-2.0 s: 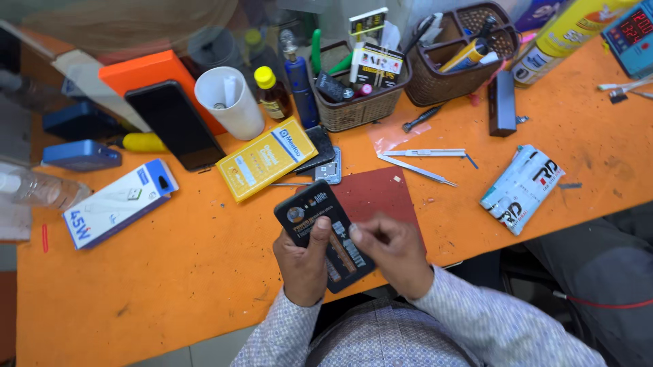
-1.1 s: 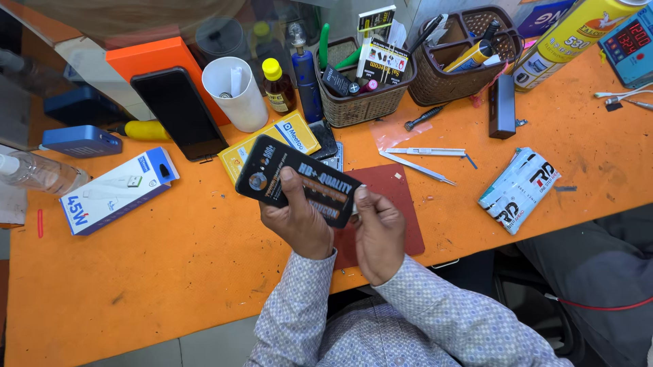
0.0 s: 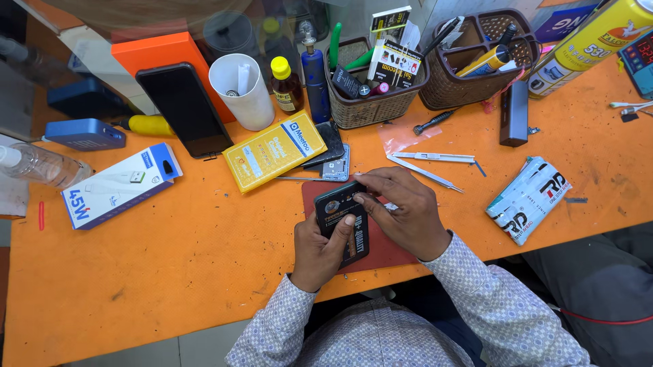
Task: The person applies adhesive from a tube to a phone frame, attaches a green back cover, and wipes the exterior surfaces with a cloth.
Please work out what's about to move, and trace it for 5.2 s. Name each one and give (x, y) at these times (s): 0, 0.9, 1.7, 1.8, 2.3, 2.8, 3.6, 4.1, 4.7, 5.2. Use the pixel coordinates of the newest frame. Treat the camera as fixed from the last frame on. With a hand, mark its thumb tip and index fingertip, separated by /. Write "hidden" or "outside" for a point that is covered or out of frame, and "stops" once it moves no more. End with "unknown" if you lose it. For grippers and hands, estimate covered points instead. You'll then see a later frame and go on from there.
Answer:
black smartphone with teal frame: (343, 224) (344, 222) (332, 215) (329, 214) (309, 218) (340, 252) (371, 267) (376, 238) (342, 240) (346, 234)
clear printed screen film: (343, 224) (344, 221) (335, 233) (344, 246) (410, 134) outside outside outside stops
left hand: (352, 217)/(351, 211) (354, 217)/(351, 212) (314, 208)/(334, 198) (332, 205)/(330, 195) (306, 205)/(306, 197) (341, 237)/(343, 221) (375, 254)/(375, 241) (337, 243)/(356, 233) (344, 234)/(342, 225) (356, 236)/(353, 222)
right hand: (358, 199)/(358, 175) (366, 194)/(371, 182) (361, 255)/(357, 244) (372, 274)/(364, 262) (430, 86)/(427, 81) outside (381, 227)/(372, 214) (409, 200)/(402, 190) (377, 236)/(380, 216) (361, 220)/(355, 208)

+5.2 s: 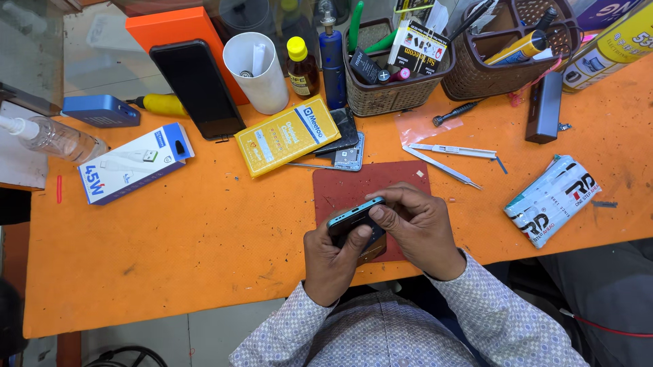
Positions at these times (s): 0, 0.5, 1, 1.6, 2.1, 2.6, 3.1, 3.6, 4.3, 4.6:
black smartphone with teal frame: (357, 226) (361, 225) (357, 229) (355, 239) (355, 236) (367, 234) (397, 222) (398, 221) stops
small crumpled white cloth: (411, 203) (411, 203) (411, 203) (411, 203) (419, 199) (388, 249) (394, 234) (394, 232) (395, 234) (401, 230)
left hand: (368, 229)/(365, 214) (370, 225)/(368, 214) (357, 213)/(356, 211) (348, 215)/(350, 209) (346, 211)/(345, 205) (355, 211)/(359, 207) (246, 157)/(241, 150) (247, 147)/(254, 147) (195, 155)/(201, 145) (178, 209)/(191, 188)
right hand: (374, 213)/(369, 200) (378, 212)/(374, 200) (377, 224)/(370, 203) (372, 242)/(367, 240) (428, 202)/(431, 195) (404, 243)/(396, 239) (409, 227)/(403, 222) (409, 225)/(404, 220) (410, 226)/(405, 220) (415, 229)/(409, 224)

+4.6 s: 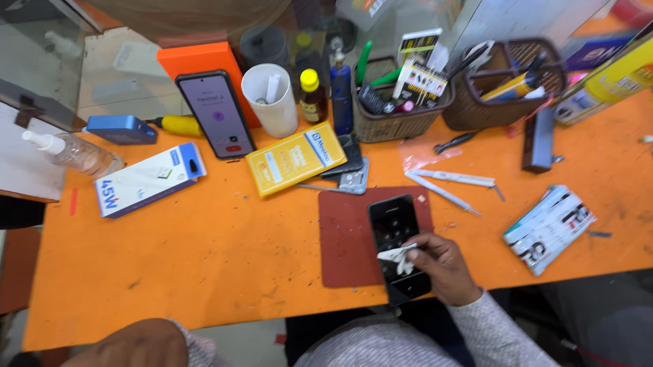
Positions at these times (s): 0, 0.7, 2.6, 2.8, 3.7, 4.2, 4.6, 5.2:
black smartphone with teal frame: (400, 248) (382, 233) (397, 235) (405, 240) (411, 247) (415, 263) (422, 267) (424, 269)
small crumpled white cloth: (398, 258) (513, 195) hidden hidden (451, 228) (473, 241) (464, 248) (460, 253)
left hand: (188, 234)/(201, 214) (377, 225)/(374, 222) (401, 236)/(396, 224) (407, 237)/(402, 225) (423, 253)/(420, 240) (424, 267)/(422, 251) (428, 269)/(433, 251) (432, 270)/(435, 253)
right hand: (412, 257)/(406, 252) (509, 199)/(510, 181) (636, 176)/(635, 159) (486, 221)/(476, 209) (442, 253)/(441, 227) (437, 268)/(444, 251) (437, 274)/(449, 260) (439, 274)/(450, 258)

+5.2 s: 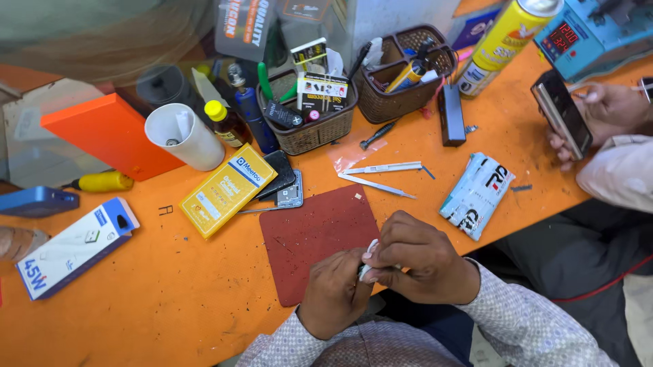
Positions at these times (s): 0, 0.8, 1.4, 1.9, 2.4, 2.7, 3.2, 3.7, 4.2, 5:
black smartphone with teal frame: (364, 271) (301, 301) (269, 323) (276, 320) (278, 308) (282, 301) (302, 264) (312, 256) (297, 247) (270, 243)
small crumpled white cloth: (368, 259) (308, 287) (270, 309) (287, 306) (308, 284) (323, 264) (324, 231) (319, 249) (313, 236) (317, 250)
left hand: (372, 270)/(370, 253) (311, 305)/(309, 288) (290, 314)/(281, 310) (289, 317)/(284, 304) (286, 313)/(282, 300) (281, 314)/(277, 301) (295, 286)/(294, 281) (326, 262)/(321, 256) (308, 255)/(304, 245) (275, 240)/(275, 233)
right hand: (372, 275)/(378, 258) (311, 298)/(306, 279) (280, 322)/(277, 304) (294, 310)/(292, 296) (307, 287)/(303, 275) (324, 261)/(318, 255) (326, 227)/(322, 221) (323, 263)/(320, 249) (318, 231)/(315, 220) (317, 244)/(316, 241)

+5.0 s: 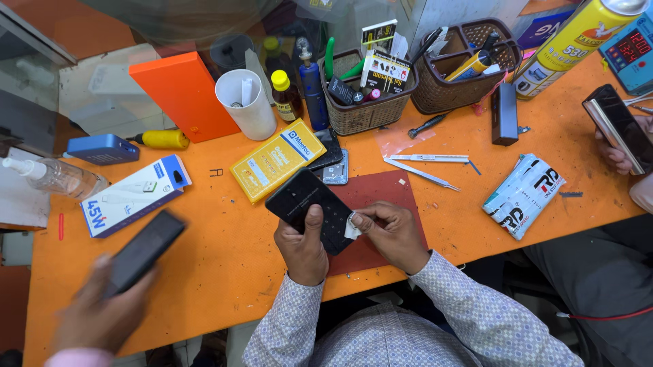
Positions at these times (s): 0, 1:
small crumpled white cloth: (353, 226) (389, 217)
left hand: (317, 209)/(316, 203) (303, 196)/(302, 187)
right hand: (354, 219)/(352, 218) (402, 213)/(401, 205)

